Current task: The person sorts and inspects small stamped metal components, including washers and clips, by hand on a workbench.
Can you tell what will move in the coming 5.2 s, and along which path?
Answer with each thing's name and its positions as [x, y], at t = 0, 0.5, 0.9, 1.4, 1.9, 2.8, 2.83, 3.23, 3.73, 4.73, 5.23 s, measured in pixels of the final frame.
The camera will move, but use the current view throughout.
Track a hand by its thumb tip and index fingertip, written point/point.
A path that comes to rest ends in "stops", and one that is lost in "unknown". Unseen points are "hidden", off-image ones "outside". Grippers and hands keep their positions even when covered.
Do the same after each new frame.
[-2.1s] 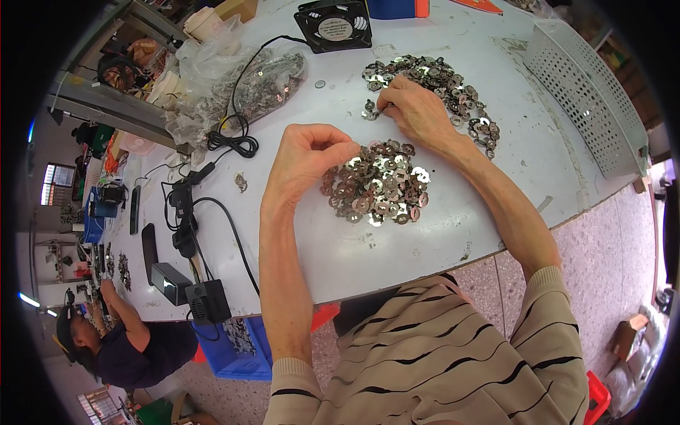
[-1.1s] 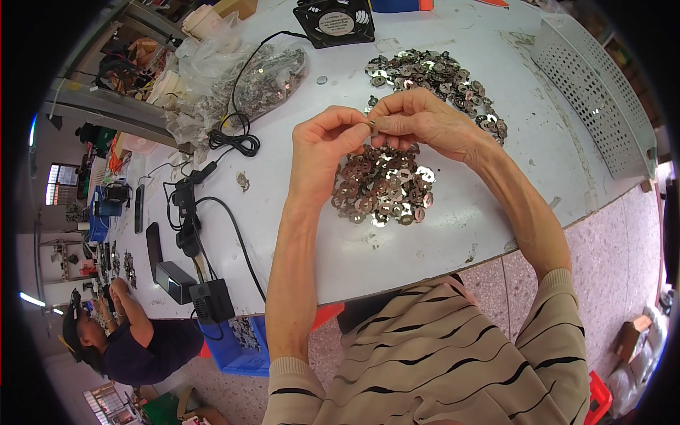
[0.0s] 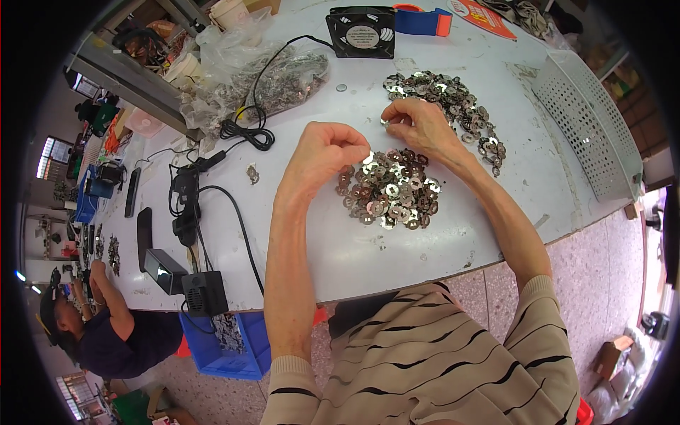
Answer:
small stamped metal disc: hidden [392, 119] [394, 125] [399, 122] [392, 130] [390, 130] [390, 130] [383, 127] [381, 137] hidden hidden
slotted metal washer: hidden hidden hidden hidden hidden [397, 135] [397, 135] [396, 122] [399, 118] hidden hidden
left hand: [365, 152]/[366, 153] [364, 149]/[363, 149] [382, 140]/[381, 130] [377, 137]/[379, 132] [383, 140]/[382, 132] [383, 131]/[387, 135] [383, 131]/[387, 135] [378, 131]/[380, 130] [378, 140]/[380, 136] [353, 133]/[351, 129] [358, 138]/[358, 135]
right hand: [393, 128]/[389, 117] [400, 122]/[398, 116] [401, 116]/[396, 117] [406, 113]/[399, 112] [400, 123]/[393, 119] [398, 125]/[392, 123] [397, 126]/[392, 123] [401, 124]/[393, 113] [404, 116]/[397, 110] [407, 144]/[398, 136] [410, 143]/[409, 137]

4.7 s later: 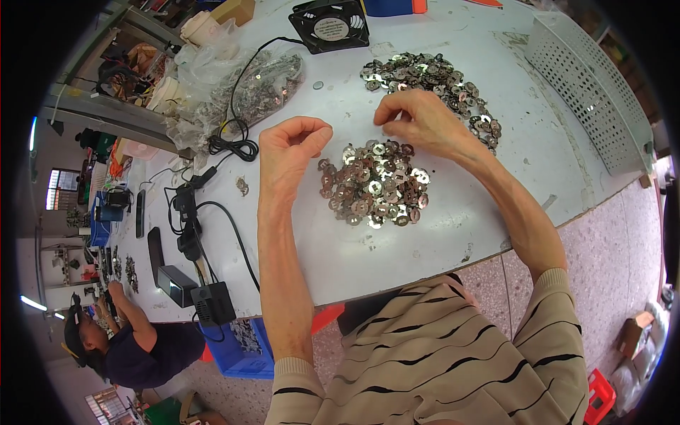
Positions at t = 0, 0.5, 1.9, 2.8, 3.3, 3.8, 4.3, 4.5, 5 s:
small stamped metal disc: hidden [391, 131] [372, 127] [368, 126] [363, 128] [347, 141] hidden hidden hidden
left hand: [329, 133]/[328, 129] [336, 137]/[337, 133] [362, 138]/[363, 130] [369, 139]/[368, 135] [361, 137]/[361, 132] [341, 146]/[342, 148] [336, 157]/[335, 155] [335, 153]/[334, 151] [335, 148]/[333, 144]
right hand: [389, 136]/[380, 128] [396, 133]/[394, 126] [376, 117]/[374, 125] [374, 128]/[369, 118] [373, 133]/[365, 120] [419, 104]/[414, 95] [421, 121]/[417, 115] stops

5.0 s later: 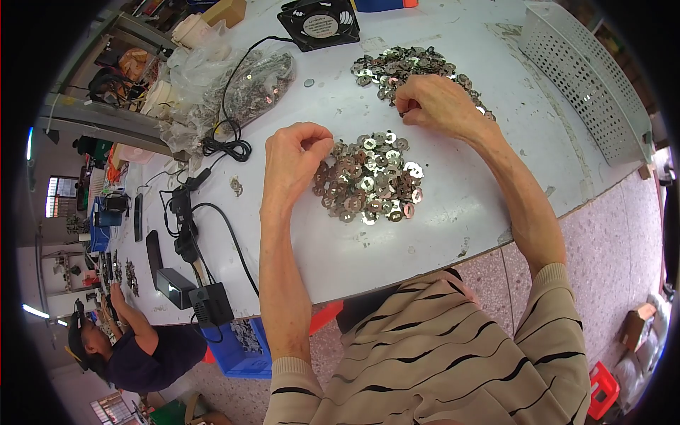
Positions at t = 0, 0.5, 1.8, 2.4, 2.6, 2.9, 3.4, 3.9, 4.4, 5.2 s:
small stamped metal disc: hidden [390, 95] [359, 127] [361, 125] [363, 123] [349, 124] hidden hidden hidden hidden
slotted metal washer: hidden hidden hidden hidden hidden hidden hidden [394, 117] [376, 128] [358, 120]
left hand: [326, 145]/[325, 141] [336, 138]/[336, 133] [354, 132]/[355, 127] [354, 126]/[358, 126] [356, 125]/[359, 126] [345, 131]/[344, 130] [337, 146]/[334, 142] [345, 139]/[345, 132] [365, 134]/[365, 127] [348, 119]/[353, 120]
right hand: [414, 117]/[408, 110] [391, 95]/[395, 103] [370, 131]/[360, 123] [372, 120]/[362, 119] [371, 120]/[362, 119] [386, 106]/[380, 99] [412, 113]/[413, 104] [398, 111]/[400, 109] [373, 121]/[374, 127] [366, 119]/[362, 114]

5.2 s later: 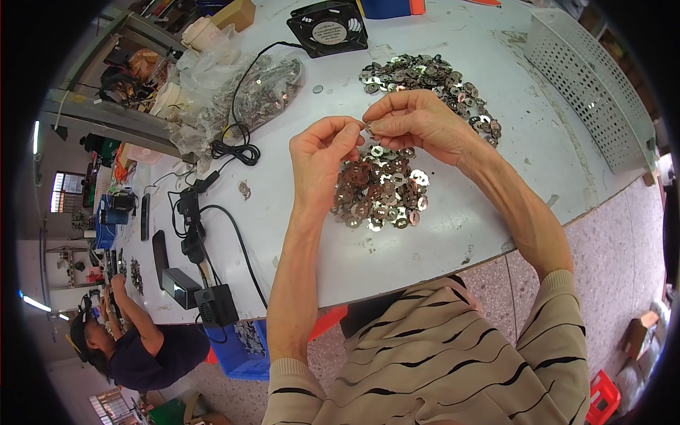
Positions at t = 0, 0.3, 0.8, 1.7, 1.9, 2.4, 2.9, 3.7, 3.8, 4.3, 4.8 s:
slotted metal washer: [365, 127] [349, 124] [349, 146] [349, 146] hidden hidden hidden hidden hidden hidden hidden
small stamped metal disc: hidden hidden hidden [399, 113] [388, 124] [380, 126] [360, 128] [348, 130] [345, 128] [353, 129] [353, 127]
small stamped metal disc: hidden hidden hidden hidden hidden hidden hidden [399, 115] [398, 115] [392, 123] [369, 119]
left hand: [356, 127]/[360, 127] [347, 126]/[350, 123] [336, 129]/[337, 122] [342, 129]/[342, 121] [354, 133]/[355, 125] [372, 142]/[373, 135] [356, 131]/[358, 127] [344, 128]/[352, 115] [344, 128]/[350, 116] [349, 130]/[347, 120] [351, 129]/[349, 122]
right hand: [374, 127]/[369, 121] [372, 133]/[368, 128] [436, 103]/[432, 98] [410, 118]/[404, 113] [397, 127]/[387, 121] [387, 132]/[383, 123] [398, 106]/[392, 97] [408, 116]/[399, 103] [407, 117]/[399, 103] [403, 124]/[404, 115] [376, 126]/[377, 121]

